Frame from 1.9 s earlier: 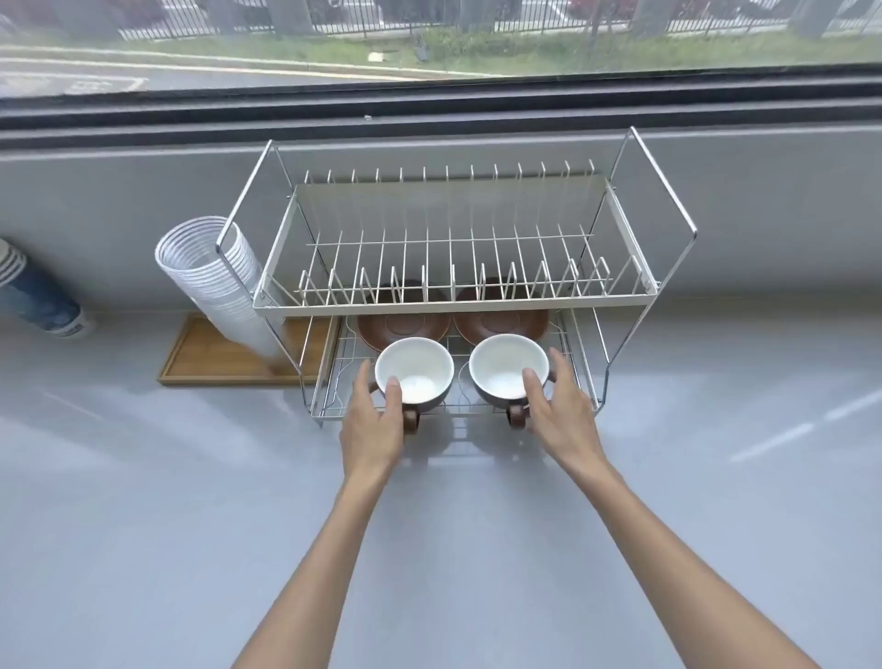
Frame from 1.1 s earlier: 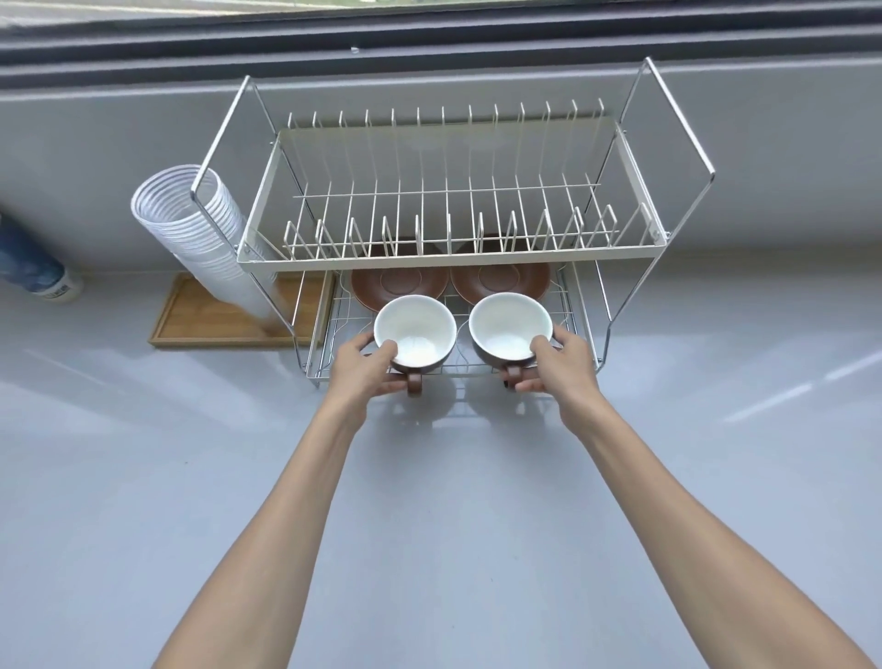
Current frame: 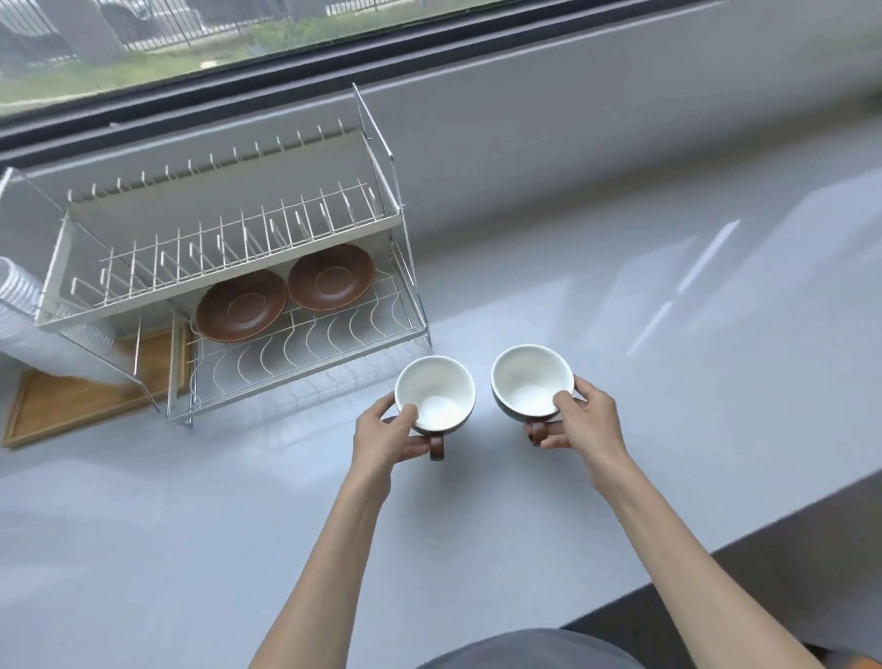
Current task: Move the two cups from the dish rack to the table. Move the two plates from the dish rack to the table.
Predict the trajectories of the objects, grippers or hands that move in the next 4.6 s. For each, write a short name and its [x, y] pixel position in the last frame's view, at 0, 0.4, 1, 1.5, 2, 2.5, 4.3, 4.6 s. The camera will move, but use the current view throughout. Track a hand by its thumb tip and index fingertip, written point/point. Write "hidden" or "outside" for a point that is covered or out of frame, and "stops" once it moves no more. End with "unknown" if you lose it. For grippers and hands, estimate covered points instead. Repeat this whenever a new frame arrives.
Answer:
brown cup with white inside: [436, 396] [509, 369] [530, 345] [527, 348] [530, 342] stops
brown cup with white inside: [532, 383] [603, 365] [613, 337] stops
left hand: [410, 417]/[406, 393] [490, 384]/[478, 366] [512, 359]/[502, 345] [510, 364]/[501, 347] [502, 358]/[489, 353] [440, 361]/[423, 344] [307, 276]/[286, 276] [314, 268]/[288, 276]
right hand: [564, 410]/[543, 386] [635, 388]/[618, 365] [639, 355]/[629, 332] [633, 359]/[626, 332] [629, 348]/[626, 348] [540, 340]/[557, 329] unknown

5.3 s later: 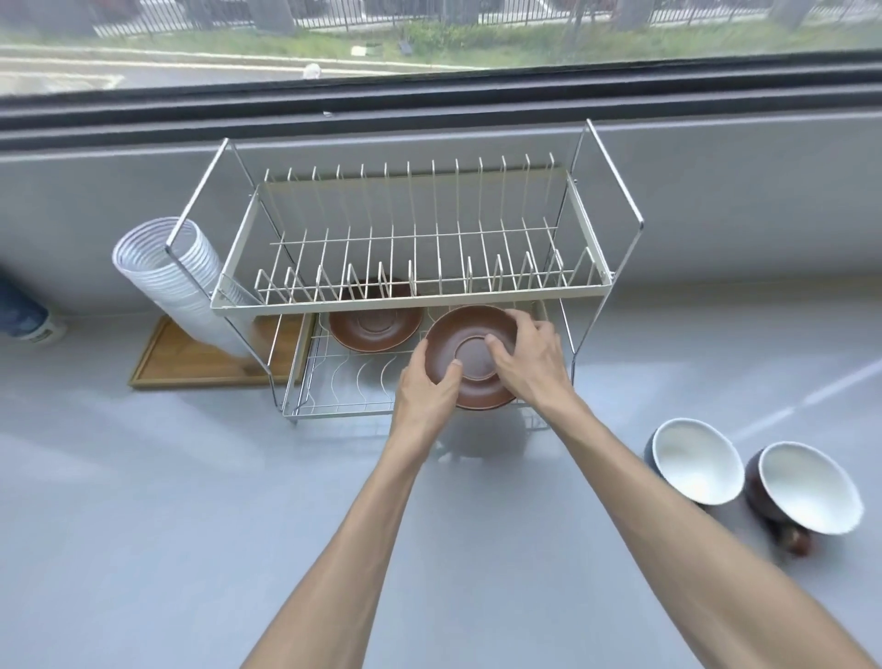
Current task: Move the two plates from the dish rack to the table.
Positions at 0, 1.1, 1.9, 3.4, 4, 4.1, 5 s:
brown saucer: [475, 357] [596, 581] [784, 651] [797, 639] stops
left hand: [462, 356]/[427, 335] [595, 591]/[542, 516] [826, 667]/[745, 575] [692, 610]/[646, 548] [471, 515]/[444, 463] [447, 503]/[423, 454] [362, 339]/[343, 318]
right hand: [491, 338]/[507, 313] [644, 595]/[662, 558] outside/[879, 653] [723, 588]/[748, 547] [506, 502]/[529, 453] [482, 488]/[504, 441] [399, 342]/[421, 316]

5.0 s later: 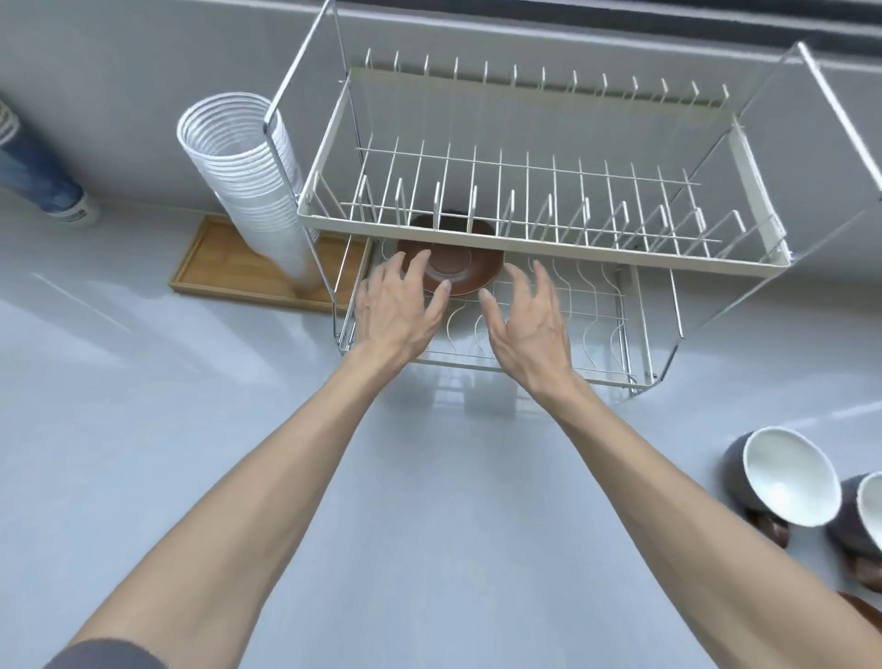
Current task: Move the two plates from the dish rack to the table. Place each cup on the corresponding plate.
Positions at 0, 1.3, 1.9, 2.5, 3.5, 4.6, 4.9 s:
brown saucer: [451, 254] [464, 289] [539, 423] [637, 550] [695, 596] [674, 579] [674, 579]
left hand: [443, 281]/[420, 253] [461, 250]/[430, 246] [544, 400]/[504, 366] [658, 532]/[607, 475] [749, 587]/[678, 522] outside outside
right hand: [486, 291]/[510, 265] [485, 254]/[496, 263] [582, 407]/[585, 392] [705, 556]/[703, 532] [785, 626]/[769, 597] outside outside

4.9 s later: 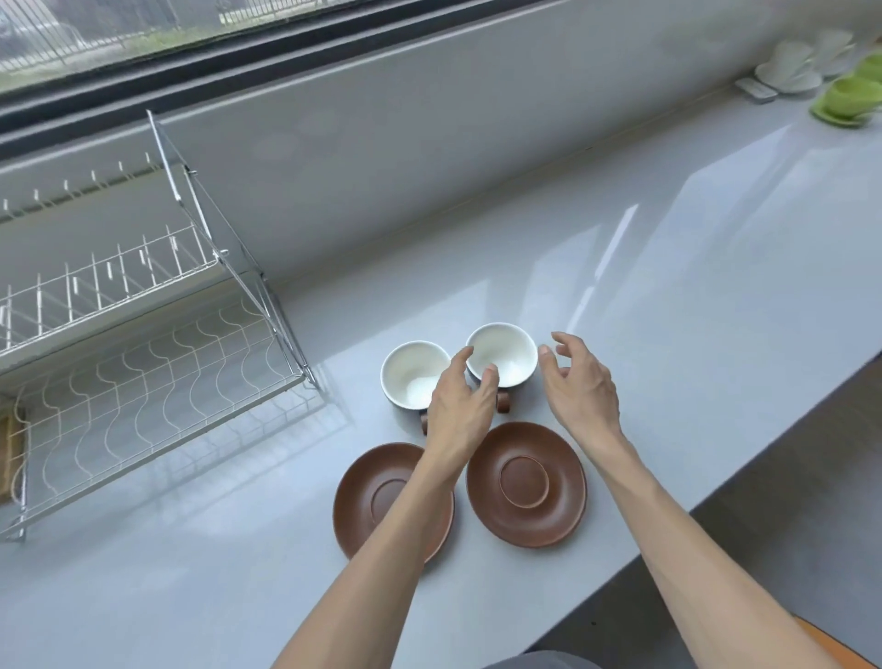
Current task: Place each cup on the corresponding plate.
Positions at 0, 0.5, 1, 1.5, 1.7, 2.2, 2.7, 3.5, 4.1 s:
brown cup with white inside: [500, 357] [500, 357] [505, 359] [520, 373] [527, 397] [525, 467] [529, 475] stops
left hand: [491, 362]/[473, 340] [499, 344]/[469, 329] [506, 345]/[464, 335] [506, 375]/[489, 349] [501, 400]/[493, 373] [497, 480]/[493, 444] [499, 486]/[492, 451] [493, 467]/[487, 443] [402, 395]/[377, 364]
right hand: [544, 348]/[555, 335] [521, 337]/[530, 331] [520, 335]/[522, 332] [548, 352]/[550, 348] [556, 377]/[558, 371] [557, 446]/[553, 436] [564, 455]/[558, 443] [557, 444]/[560, 432] [448, 377]/[463, 347]

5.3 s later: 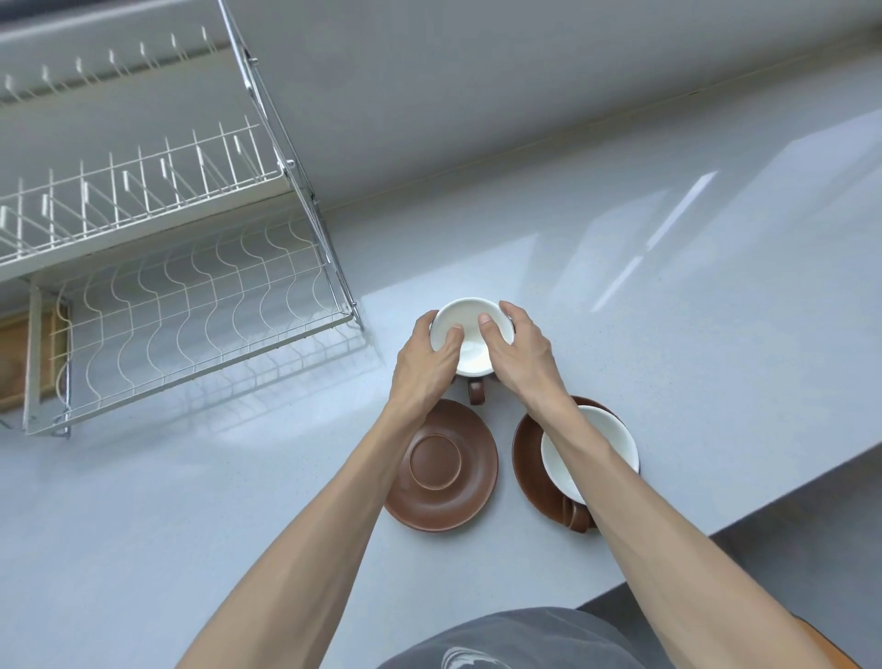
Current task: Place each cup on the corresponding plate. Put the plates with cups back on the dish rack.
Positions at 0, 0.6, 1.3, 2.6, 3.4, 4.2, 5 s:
brown cup with white inside: [471, 339] [454, 380] [436, 472] [432, 456] [387, 452] [242, 368] [224, 260]
brown saucer: [437, 463] [437, 463] [437, 463] [435, 467] [394, 464] [259, 386] [240, 284]
left hand: [462, 326]/[447, 314] [441, 372]/[418, 347] [414, 465]/[408, 432] [384, 453]/[388, 437] [338, 459]/[352, 438] [184, 379]/[194, 361] [183, 270]/[192, 283]
right hand: [486, 315]/[503, 301] [471, 356]/[491, 336] [456, 448]/[475, 420] [477, 452]/[480, 431] [432, 435]/[420, 415] [285, 337]/[257, 331] [260, 234]/[258, 262]

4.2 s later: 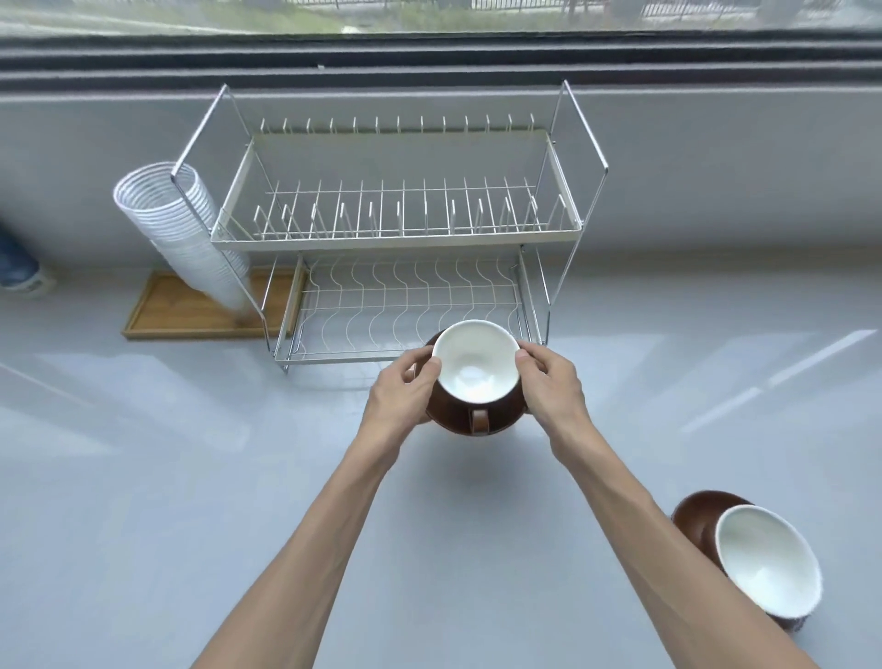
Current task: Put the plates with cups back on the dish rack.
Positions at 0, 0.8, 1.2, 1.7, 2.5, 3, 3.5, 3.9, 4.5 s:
brown cup with white inside: [477, 366] [461, 278] stops
brown cup with white inside: [765, 561] [765, 561] [765, 561] [765, 561] [765, 561] [765, 561] [765, 561] [762, 563] [701, 548]
brown saucer: [733, 555] [733, 555] [733, 555] [733, 555] [733, 555] [733, 555] [733, 555] [724, 566] [672, 554]
brown saucer: [475, 385] [460, 299] stops
left hand: [434, 359]/[435, 348] [429, 276]/[430, 287] [439, 273]/[437, 276] [449, 295]/[443, 289] [615, 447]/[596, 399] [742, 558]/[705, 496] [747, 533]/[709, 490] [727, 526]/[723, 521] [663, 513]/[665, 503]
right hand: [524, 353]/[503, 341] [497, 266]/[484, 287] [494, 253]/[492, 259] [491, 285]/[500, 276] [648, 441]/[672, 408] [804, 566]/[829, 538] [821, 564]/[815, 544] [822, 565]/[782, 560] [750, 537]/[733, 553]

